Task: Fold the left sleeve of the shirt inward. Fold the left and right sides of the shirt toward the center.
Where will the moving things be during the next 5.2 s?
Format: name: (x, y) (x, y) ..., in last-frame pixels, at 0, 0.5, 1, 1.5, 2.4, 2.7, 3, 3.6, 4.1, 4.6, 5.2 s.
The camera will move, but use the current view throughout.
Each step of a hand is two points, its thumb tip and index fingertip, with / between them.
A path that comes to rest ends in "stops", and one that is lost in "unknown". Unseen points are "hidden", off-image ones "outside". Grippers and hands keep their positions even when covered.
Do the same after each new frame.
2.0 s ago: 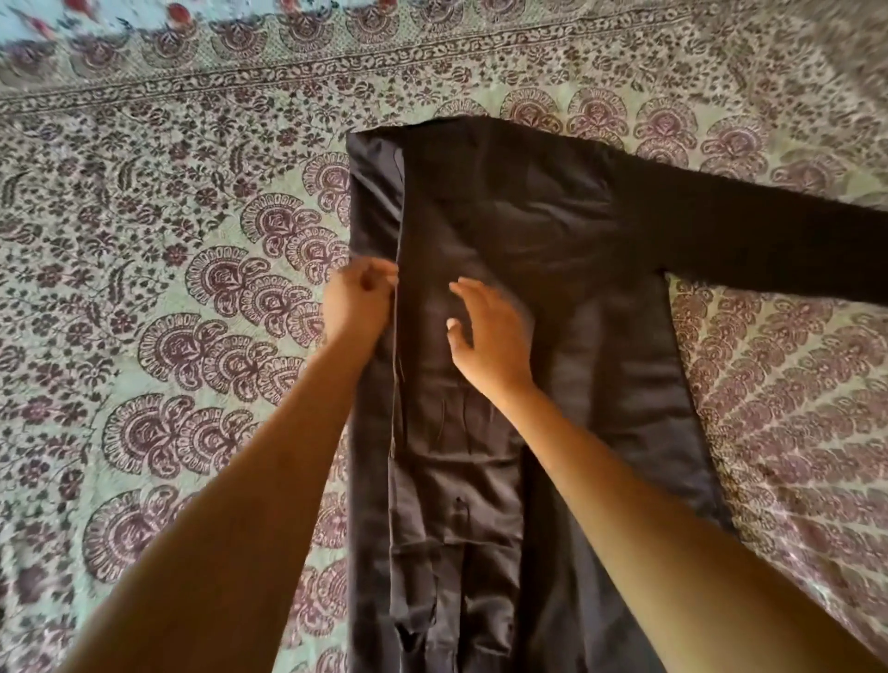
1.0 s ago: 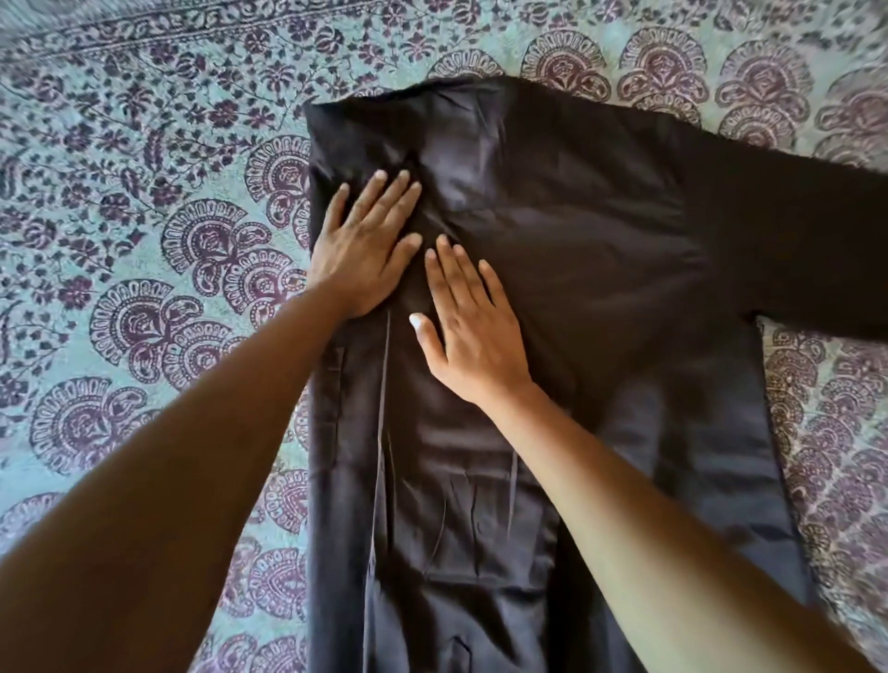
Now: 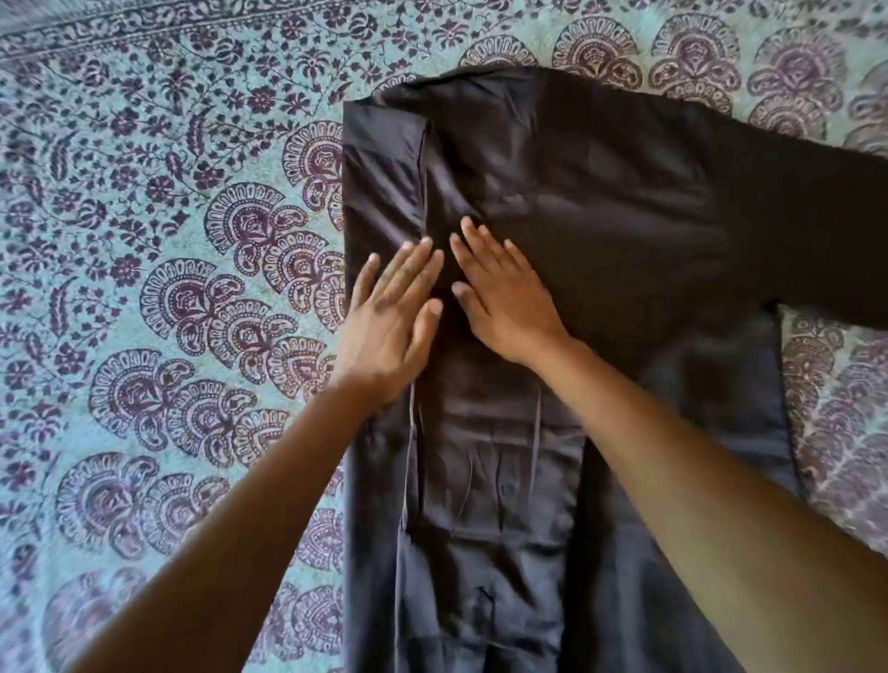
dark brown long-sleeved shirt: (548, 402) (557, 400) (554, 387) (565, 416) (570, 477) (570, 477) (581, 460) (503, 477) (505, 493) (525, 516) (515, 519)
left hand: (435, 300)/(439, 255) (453, 552)/(488, 494) (511, 552)/(534, 487) outside outside outside outside outside outside outside outside
right hand: (459, 280)/(457, 235) (481, 328)/(468, 275) (514, 432)/(504, 371) (510, 491)/(511, 416) (780, 571)/(774, 493) outside/(853, 429) (763, 424)/(766, 400) (569, 480)/(559, 393) (609, 459)/(626, 404) (716, 477)/(713, 392) (593, 523)/(568, 434)

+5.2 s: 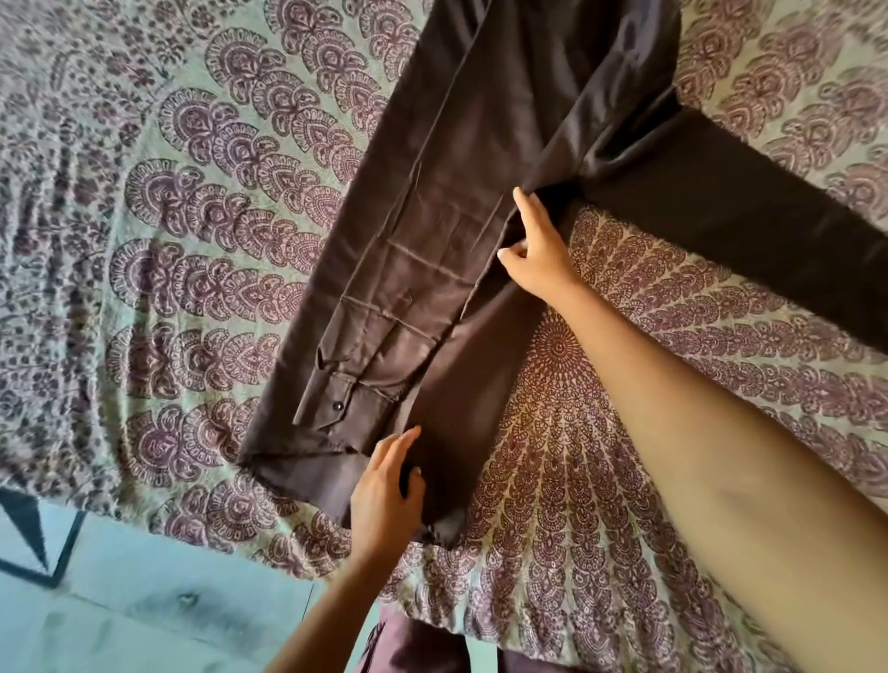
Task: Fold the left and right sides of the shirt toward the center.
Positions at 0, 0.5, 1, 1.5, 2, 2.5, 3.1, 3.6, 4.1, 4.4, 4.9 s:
dark brown long-sleeved shirt: (458, 215) (454, 225) (452, 218) (484, 213) (551, 179) (604, 193) (458, 225) (454, 205) (473, 188) (474, 177) (465, 200)
left hand: (416, 468)/(421, 426) (403, 474)/(418, 458) (397, 475)/(407, 458) (539, 359)/(541, 346) (688, 314)/(687, 306) (689, 213)/(696, 122) (188, 93)/(190, 101) (396, 64)/(399, 50) outside (538, 4)/outside (541, 135)/(568, 112)
right hand: (503, 251)/(515, 188) (538, 259)/(542, 211) (491, 221)/(497, 205) (696, 273)/(733, 237) outside (824, 94)/(780, 60) (501, 188)/(551, 148) (509, 157)/(523, 132) outside outside (586, 57)/(589, 23)

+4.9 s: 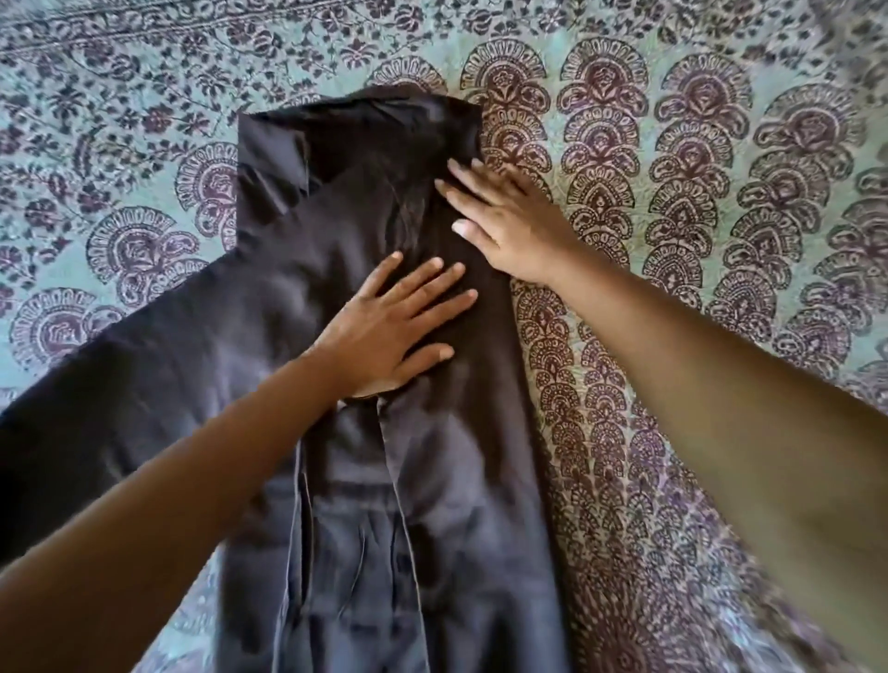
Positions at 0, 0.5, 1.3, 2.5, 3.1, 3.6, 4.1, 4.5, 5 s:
dark brown long-sleeved shirt: (388, 458) (405, 482) (392, 527) (392, 590) (386, 608) (402, 573) (403, 532) (405, 498) (401, 438)
left hand: (448, 346)/(468, 294) (468, 491)/(488, 428) outside/(512, 617) outside outside (400, 599)/(383, 576) (414, 473)/(382, 441) (358, 297)/(363, 276) (392, 149)/(383, 125)
right hand: (457, 222)/(441, 179) (456, 299)/(447, 250) (486, 579)/(475, 505) outside outside outside outside/(534, 631) (470, 480)/(485, 409) (443, 288)/(468, 235)

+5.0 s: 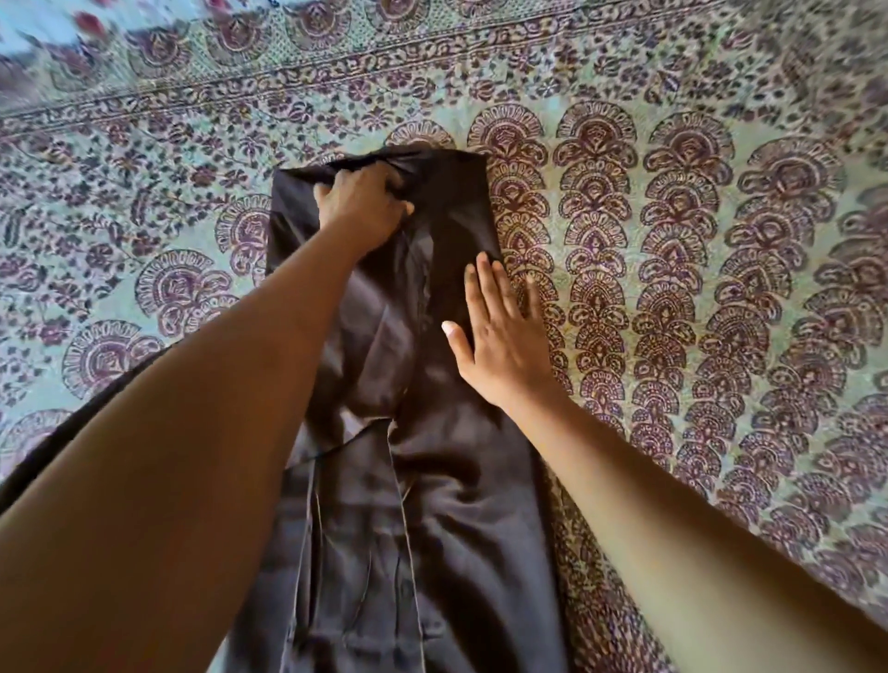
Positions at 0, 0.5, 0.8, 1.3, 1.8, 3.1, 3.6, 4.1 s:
dark brown long-sleeved shirt: (409, 465) (409, 463) (416, 465) (403, 490) (400, 525) outside (334, 572) (293, 589)
left hand: (405, 198)/(398, 178) (447, 163)/(439, 157) (453, 181)/(453, 164) outside outside outside outside outside
right hand: (449, 321)/(473, 273) (460, 316)/(483, 262) (465, 319)/(484, 268) (482, 313)/(486, 261) (501, 548)/(501, 472) outside/(430, 659) outside/(138, 565) (58, 622)/(92, 542)

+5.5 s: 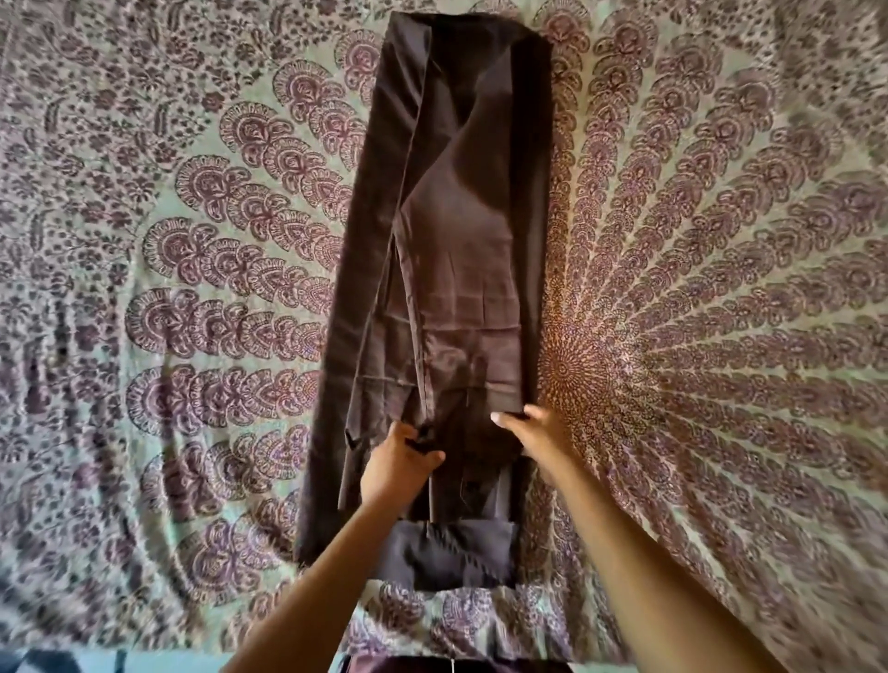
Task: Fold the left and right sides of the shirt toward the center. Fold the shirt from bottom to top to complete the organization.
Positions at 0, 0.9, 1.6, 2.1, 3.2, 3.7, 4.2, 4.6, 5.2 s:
dark brown long-sleeved shirt: (441, 278) (442, 272) (450, 279) (449, 257) (440, 260) (439, 282) stops
left hand: (441, 451)/(417, 439) (432, 441)/(411, 442) (419, 216)/(405, 212) (409, 231)/(390, 219) (463, 370)/(488, 347) (438, 549)/(477, 513) (453, 558)/(485, 517) (455, 497)/(470, 449) (317, 521)/(367, 475)
right hand: (491, 416)/(498, 418) (503, 436)/(530, 455) (511, 184)/(516, 173) (521, 101)/(538, 84) (482, 244)/(487, 215) (476, 309)/(476, 272) (477, 308)/(476, 266) (474, 304)/(475, 265) (540, 519)/(512, 451)

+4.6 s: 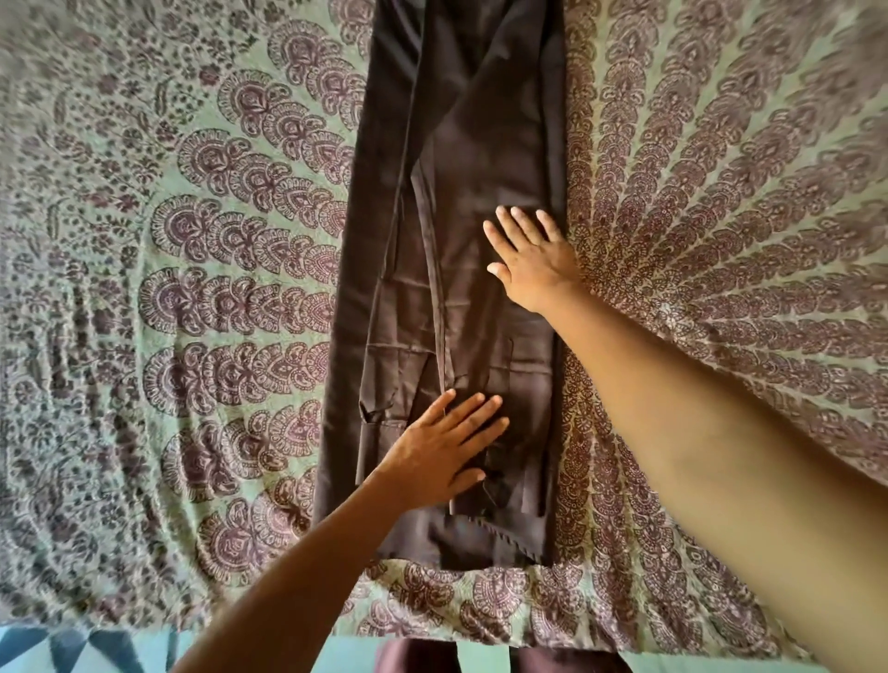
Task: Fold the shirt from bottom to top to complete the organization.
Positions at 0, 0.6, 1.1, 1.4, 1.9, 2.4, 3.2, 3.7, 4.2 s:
dark brown long-sleeved shirt: (451, 243) (451, 243) (458, 251) (455, 250) (455, 198) (459, 175) (457, 156) (450, 158) (450, 158)
left hand: (479, 470)/(494, 418) (333, 496)/(382, 445) (297, 496)/(377, 469) (332, 471)/(367, 458) (334, 275)/(350, 266) (351, 218)/(350, 224) (396, 192)/(384, 175) (354, 191)/(329, 156) (362, 272)/(359, 236)
right hand: (490, 260)/(490, 217) (576, 491)/(540, 416) (573, 518)/(510, 469) (540, 512)/(512, 464) (554, 291)/(545, 288) (549, 211)/(553, 210) (522, 206)/(548, 171) (495, 231)/(517, 194) (495, 288)/(510, 251)

